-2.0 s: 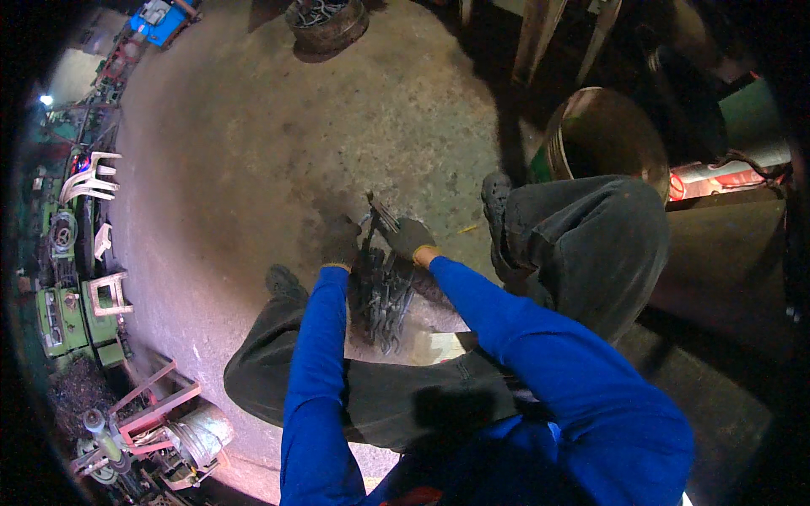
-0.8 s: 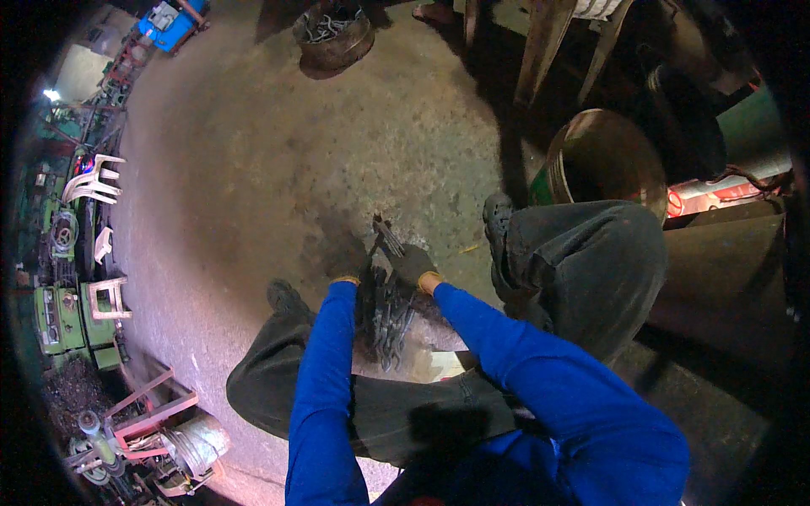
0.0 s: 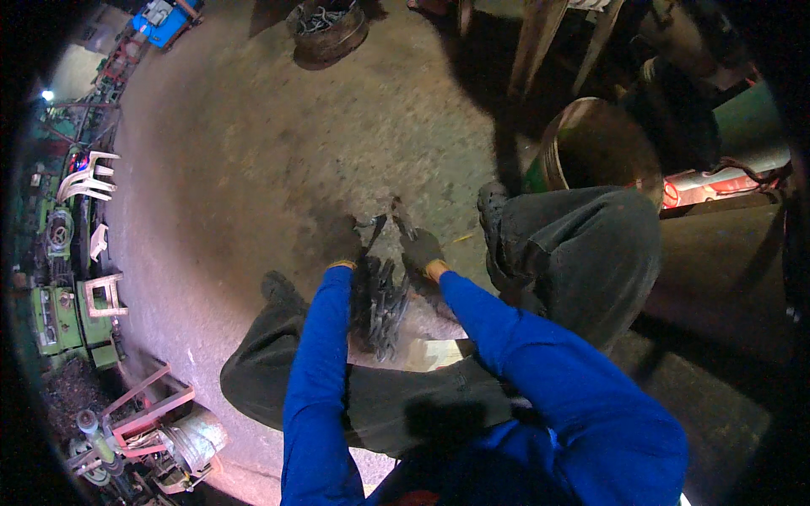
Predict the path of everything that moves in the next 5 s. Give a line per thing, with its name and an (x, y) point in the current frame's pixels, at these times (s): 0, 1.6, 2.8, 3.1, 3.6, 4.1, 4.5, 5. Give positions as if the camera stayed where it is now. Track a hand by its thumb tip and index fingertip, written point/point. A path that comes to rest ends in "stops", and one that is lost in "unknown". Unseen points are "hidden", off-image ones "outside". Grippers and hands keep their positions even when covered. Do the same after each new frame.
metal chipping hammer: (404, 224) (401, 238) (439, 215) (448, 221) (449, 217) (450, 213) (451, 210) (455, 228)
left hand: (356, 228)/(356, 218) (366, 238)/(369, 234) (352, 279)/(349, 279) (358, 269)/(354, 266) (352, 265)/(348, 263) (319, 240)/(314, 239) (291, 189)/(284, 186) (280, 281)/(272, 268)
right hand: (404, 235)/(413, 241) (403, 250)/(415, 249) (434, 244)/(438, 237) (451, 249)/(454, 240) (460, 233)/(463, 223) (462, 227)/(463, 216) (453, 242)/(454, 231) (453, 247)/(465, 245)

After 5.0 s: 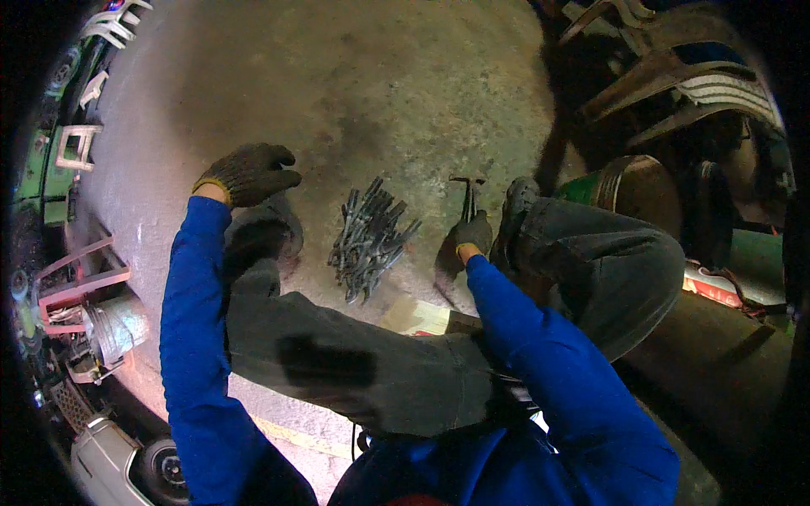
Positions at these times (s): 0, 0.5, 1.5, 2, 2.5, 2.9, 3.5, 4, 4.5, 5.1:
metal chipping hammer: (470, 200) (440, 181) (441, 167) (419, 168) (417, 173) (418, 179) (440, 182) (446, 179) (448, 190) (438, 186)
left hand: (295, 175)/(287, 158) (303, 162)/(298, 144) (288, 167)/(282, 147) (286, 164)/(281, 147) (286, 164)/(279, 143) (288, 164)/(281, 144) (295, 164)/(288, 143) (299, 161)/(292, 140) (303, 157)/(293, 135) (284, 171)/(277, 150)
right hand: (461, 217)/(472, 220) (432, 207)/(446, 202) (430, 203)/(443, 193) (418, 201)/(431, 192) (418, 203)/(433, 192) (424, 202)/(437, 193) (441, 206)/(454, 205) (441, 204)/(456, 204) (444, 210)/(459, 213) (437, 205)/(449, 206)

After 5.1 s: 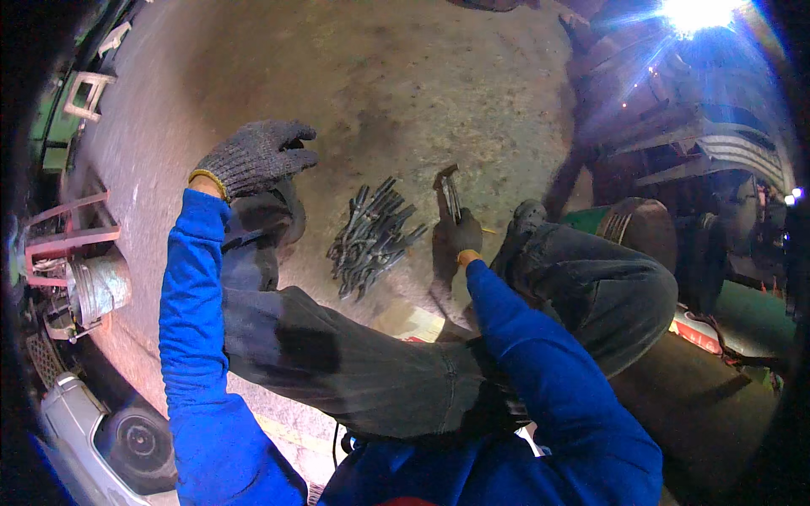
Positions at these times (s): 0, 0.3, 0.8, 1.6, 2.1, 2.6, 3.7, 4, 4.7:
metal chipping hammer: (452, 196) (422, 166) (417, 164) (412, 167) (423, 158) (427, 167) (435, 190) stops
left hand: (313, 157)/(306, 132) (304, 156)/(297, 134) (301, 157)/(295, 136) (294, 159)/(289, 136) (298, 161)/(294, 137) (302, 155)/(299, 137) (315, 153)/(311, 129) stops
right hand: (448, 214)/(459, 217) (430, 191)/(441, 186) (432, 182)/(439, 177) (430, 185)/(435, 178) (431, 182)/(441, 177) (440, 191)/(449, 184) (435, 212)/(445, 215) stops

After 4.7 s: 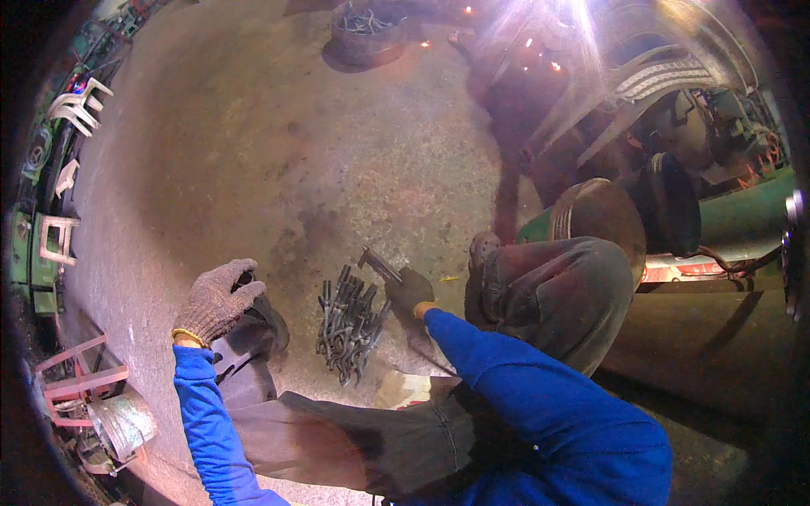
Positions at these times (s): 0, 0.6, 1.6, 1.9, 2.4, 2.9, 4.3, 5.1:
left hand: (260, 289)/(250, 266) (261, 288)/(252, 266) (259, 285)/(252, 266) (261, 287)/(253, 264) (262, 287)/(253, 263) (264, 284)/(254, 263) (307, 470)/(340, 431) (170, 227)/(168, 205)
right hand: (391, 282)/(403, 283) (391, 284)/(402, 284) (390, 283)/(401, 284) (390, 284)/(402, 283) (391, 284)/(402, 282) (391, 284)/(404, 282) (392, 283)/(407, 276) (404, 276)/(414, 267)

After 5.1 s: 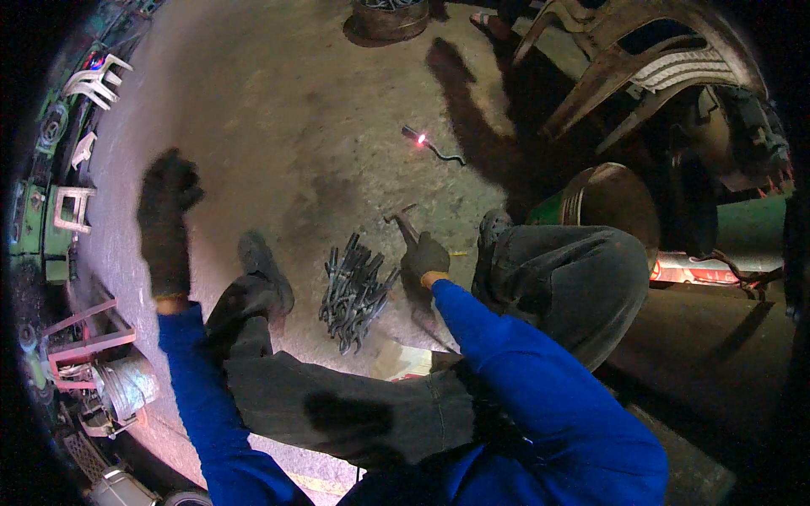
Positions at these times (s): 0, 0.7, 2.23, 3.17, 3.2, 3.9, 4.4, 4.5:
metal chipping hammer: (406, 228) (462, 182) (436, 232) (400, 220) (394, 215) (404, 211) (403, 207) (391, 213)
bent steel rod with welded end: (430, 147) (439, 149) (362, 203) (369, 205) (364, 208) (378, 198) (376, 197) (370, 203)
left hand: (180, 179)/(180, 159) (314, 233)/(299, 225) (353, 192)/(342, 189) (358, 195)/(355, 191) (354, 197)/(352, 194) (364, 196)/(359, 192) (360, 193)/(358, 181) (359, 197)/(357, 186)
right hand: (414, 248)/(425, 240) (463, 180)/(448, 188) (426, 248)/(434, 255) (401, 234)/(414, 229) (398, 235)/(410, 229) (399, 230)/(410, 223) stops

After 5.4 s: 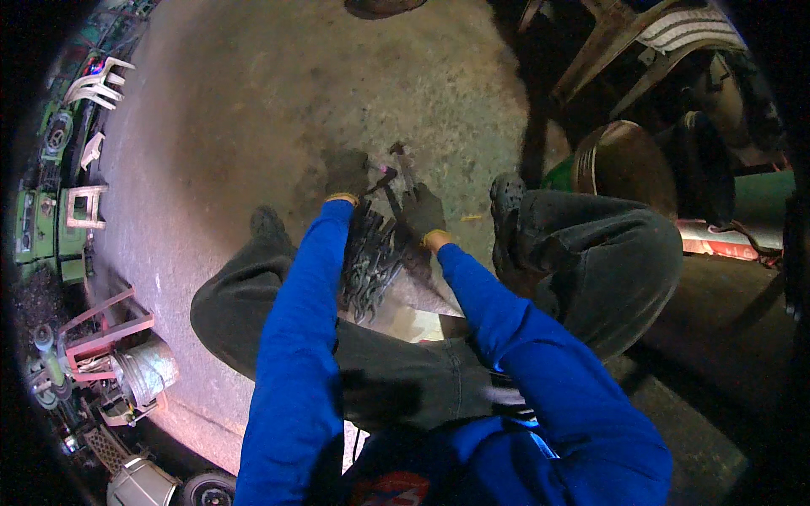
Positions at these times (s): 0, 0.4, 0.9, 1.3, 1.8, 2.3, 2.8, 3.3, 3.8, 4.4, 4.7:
bent steel rod with welded end: (378, 168) (376, 169) (388, 164) (373, 170) (382, 169) (378, 169) (375, 171) (396, 168) (368, 172) (378, 167) (372, 165)
left hand: (366, 164)/(363, 157) (362, 164)/(357, 158) (369, 159)/(363, 151) (364, 163)/(355, 152) (371, 166)/(365, 160) (368, 156)/(359, 154) (364, 155)/(356, 156) (371, 162)/(367, 153) (356, 169)/(350, 164) (363, 154)/(350, 148) (355, 157)/(343, 149)

